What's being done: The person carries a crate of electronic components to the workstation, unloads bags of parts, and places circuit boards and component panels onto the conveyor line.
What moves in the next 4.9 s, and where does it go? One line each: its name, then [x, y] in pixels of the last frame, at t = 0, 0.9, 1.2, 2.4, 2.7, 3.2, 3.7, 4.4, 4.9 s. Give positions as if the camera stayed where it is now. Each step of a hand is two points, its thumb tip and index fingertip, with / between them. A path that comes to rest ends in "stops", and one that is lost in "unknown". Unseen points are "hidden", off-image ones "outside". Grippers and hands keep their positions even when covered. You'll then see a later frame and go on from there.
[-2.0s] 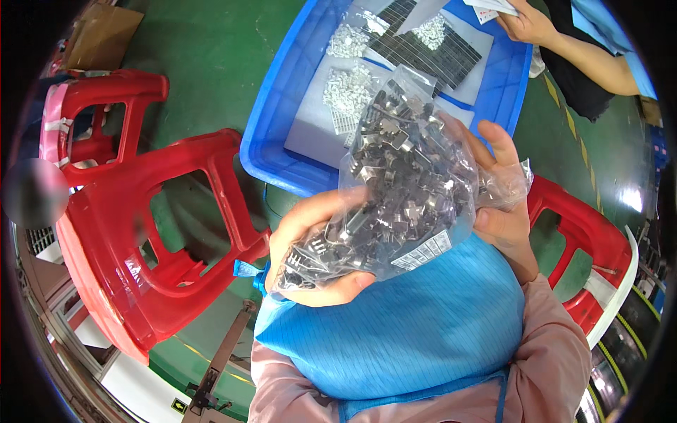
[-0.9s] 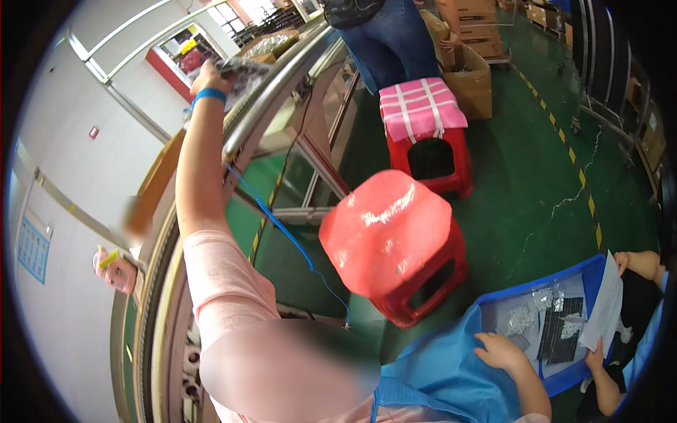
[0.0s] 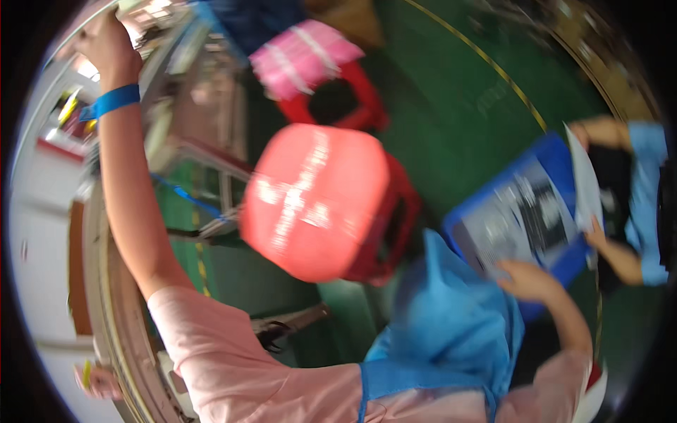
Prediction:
black grid label sheets: [544, 215] [534, 216] [532, 219] [514, 236] [512, 243] [526, 262] [587, 287] hidden hidden
left hand: [113, 23]/[114, 4] [489, 271]/[490, 247] [491, 266]/[492, 245] [503, 239]/[500, 229] [499, 236]/[498, 229] [509, 261]/[512, 240] [559, 300]/[550, 270] unknown
right hand: [501, 283]/[498, 265] [535, 239]/[534, 242] [535, 236]/[531, 239] [515, 270]/[505, 272] [530, 244]/[524, 248] [555, 271]/[547, 268] [606, 317]/[600, 305] unknown

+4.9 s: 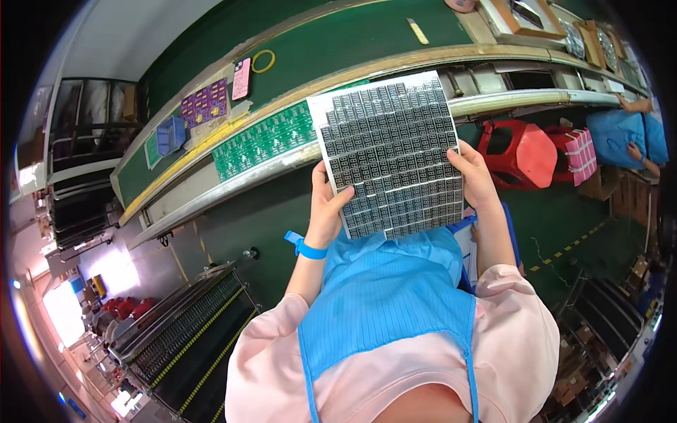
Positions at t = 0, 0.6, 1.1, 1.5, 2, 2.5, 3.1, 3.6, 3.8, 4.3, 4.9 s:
black grid label sheets: [389, 155] [352, 99] [366, 48] [346, 54] [345, 60] [339, 50] [332, 48] stops
green circuit board panel: hidden hidden [336, 48] [336, 48] [336, 48] [340, 44] [335, 99] [367, 112] [316, 123] [244, 126] [259, 133]
green circuit board panel: [233, 157] [233, 157] [233, 157] [233, 157] [233, 157] [233, 157] [240, 164] [242, 167] [225, 169] hidden hidden
left hand: [352, 186]/[336, 159] [328, 129]/[313, 110] [312, 76]/[300, 74] [303, 128]/[296, 124] [325, 113]/[322, 115] [348, 94]/[353, 96] [224, 177]/[212, 184] [219, 174]/[221, 174] [201, 178]/[204, 176] [260, 149]/[261, 147] [281, 144]/[275, 144]
right hand: [451, 151]/[440, 142] [408, 94]/[402, 92] [402, 59]/[399, 59] [366, 78]/[357, 78] [371, 78]/[369, 78] [371, 45]/[371, 46] [385, 106]/[385, 107] [419, 106]/[415, 108] [377, 109]/[378, 110] [328, 119]/[326, 119] [337, 116]/[337, 114]

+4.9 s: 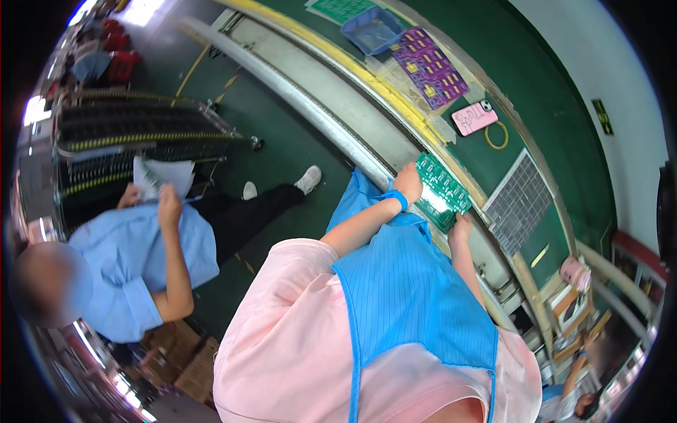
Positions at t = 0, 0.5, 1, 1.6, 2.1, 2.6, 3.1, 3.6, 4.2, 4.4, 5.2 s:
green circuit board panel: [441, 192] [430, 195] [400, 211] [382, 211] [383, 211] [384, 211] [389, 217] [350, 165] [204, 111] stops
small green circuit board with yellow tape: hidden [409, 97] [409, 97] [409, 97] [409, 97] [409, 97] [409, 97] [409, 97] [409, 97] [416, 92] [400, 119]
left hand: [417, 178]/[413, 168] [387, 186]/[386, 183] [354, 196]/[361, 200] [341, 195]/[350, 195] [345, 195]/[353, 199] [348, 197]/[352, 201] [357, 201]/[361, 193] [315, 170]/[317, 157] [250, 128]/[263, 119] [317, 189]/[324, 183] [333, 174]/[334, 167]
right hand: [457, 211]/[457, 207] [467, 197]/[466, 191] [444, 204]/[439, 196] [432, 203]/[422, 201] [429, 204]/[419, 199] [428, 210]/[417, 204] [424, 212]/[429, 200] [395, 154]/[399, 119] [347, 42]/[354, 18] [382, 89]/[415, 66] [402, 150]/[422, 114]

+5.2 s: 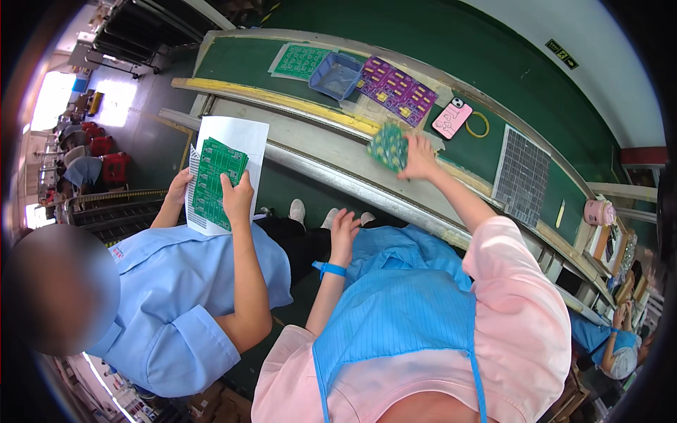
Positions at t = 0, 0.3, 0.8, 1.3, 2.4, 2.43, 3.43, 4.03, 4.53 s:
small green circuit board with yellow tape: [390, 147] [402, 211] [437, 223] [469, 213] [442, 140] [434, 135] [442, 131] [474, 146] [496, 220]
purple circuit board: [397, 91] [397, 91] [397, 91] [395, 91] [306, 81] [302, 85] [309, 112] [348, 127] [458, 172]
small blue parts bin: [336, 76] [336, 76] [336, 76] [336, 76] [336, 76] [336, 76] [402, 87] [422, 87] [422, 87]
left hand: [348, 216]/[347, 210] [378, 196]/[383, 191] [416, 166]/[415, 164] [392, 105]/[380, 115] [285, 96]/[293, 91] [284, 100]/[292, 95] [290, 126]/[297, 121] [337, 141]/[348, 137] [358, 238]/[356, 237]
right hand: [402, 173]/[407, 134] [422, 240]/[415, 196] [454, 204]/[451, 210] [486, 196]/[475, 193] [444, 108]/[439, 113] [434, 101]/[430, 107] [430, 101]/[426, 97] [408, 119]/[402, 124] [468, 192]/[451, 194]

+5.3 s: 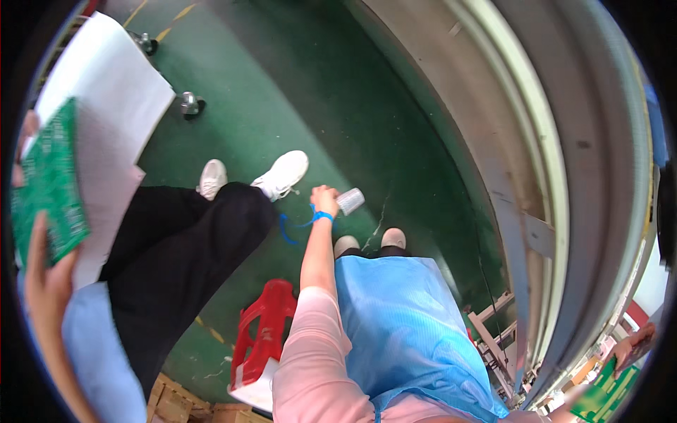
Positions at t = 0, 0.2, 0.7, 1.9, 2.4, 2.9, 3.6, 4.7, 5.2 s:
small green circuit board with yellow tape: [607, 392] hidden hidden hidden hidden hidden [581, 348] [574, 317] [547, 302]
white label slip: [350, 201] [305, 188] outside hidden hidden hidden hidden hidden hidden
left hand: [333, 196]/[331, 190] [333, 197]/[322, 174] outside unknown

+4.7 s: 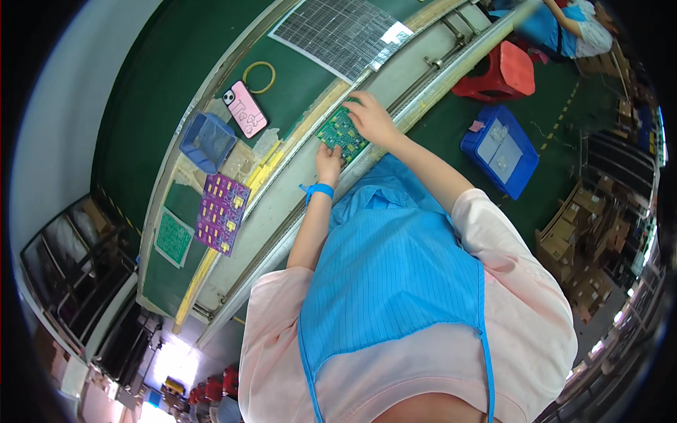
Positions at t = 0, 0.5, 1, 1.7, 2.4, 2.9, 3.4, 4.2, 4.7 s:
small green circuit board with yellow tape: [343, 134] [349, 129] [333, 146] [336, 157] [342, 132] [332, 132] [332, 131] [361, 111] [368, 104]
metal hand crank wheel: hidden hidden outside outside [541, 39] [479, 88] [478, 66] stops
left hand: [340, 147]/[338, 140] [336, 151]/[333, 146] [326, 164]/[320, 157] [330, 174]/[321, 166] [336, 153]/[328, 145] [328, 153]/[321, 142] [330, 151]/[321, 140] [355, 132]/[348, 124] [363, 124]/[357, 115]
right hand: [355, 114]/[350, 105] [489, 80]/[491, 70] outside outside [543, 51]/[538, 46] [467, 89]/[477, 92] [470, 75]/[478, 70] [482, 63]/[481, 66] [481, 69]/[485, 68]

